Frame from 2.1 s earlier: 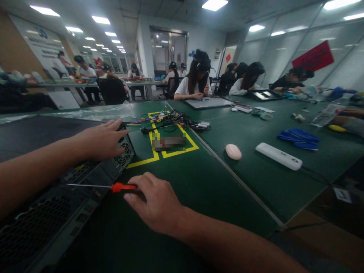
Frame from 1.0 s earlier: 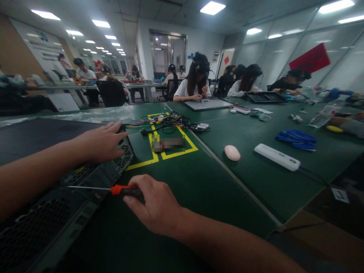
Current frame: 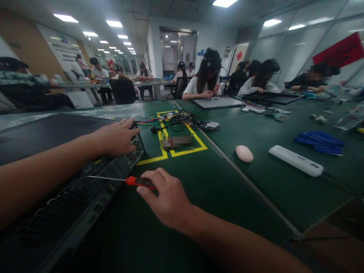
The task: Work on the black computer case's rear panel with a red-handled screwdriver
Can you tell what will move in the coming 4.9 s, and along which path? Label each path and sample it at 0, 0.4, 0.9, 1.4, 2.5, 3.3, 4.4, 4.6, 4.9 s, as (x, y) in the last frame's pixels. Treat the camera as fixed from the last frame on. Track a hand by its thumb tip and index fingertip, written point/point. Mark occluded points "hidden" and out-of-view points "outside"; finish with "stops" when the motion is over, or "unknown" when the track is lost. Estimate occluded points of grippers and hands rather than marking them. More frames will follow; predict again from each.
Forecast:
right hand: (137, 187)/(139, 180) (139, 192)/(138, 180) (138, 191)/(138, 181) (137, 192)/(139, 183) (139, 194)/(138, 185) (136, 195)/(137, 185) stops

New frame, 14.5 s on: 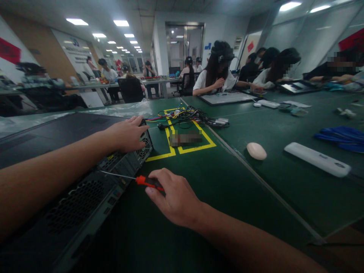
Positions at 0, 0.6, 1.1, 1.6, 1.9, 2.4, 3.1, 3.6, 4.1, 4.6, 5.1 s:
left hand: (145, 143)/(148, 126) (145, 143)/(149, 127) (144, 143)/(149, 126) (145, 143)/(148, 126) (144, 143)/(149, 126) (144, 143)/(149, 126) (144, 144)/(148, 126) (144, 143)/(149, 127) (145, 143)/(149, 126) (150, 135)/(160, 126) (183, 204)/(183, 201)
right hand: (146, 189)/(147, 181) (144, 192)/(146, 177) (149, 190)/(147, 180) (147, 190)/(147, 181) (148, 190)/(147, 180) (147, 189)/(147, 181) (148, 191)/(145, 180) (149, 190)/(145, 180) (147, 190)/(146, 181) (147, 192)/(145, 177) (151, 194)/(147, 188)

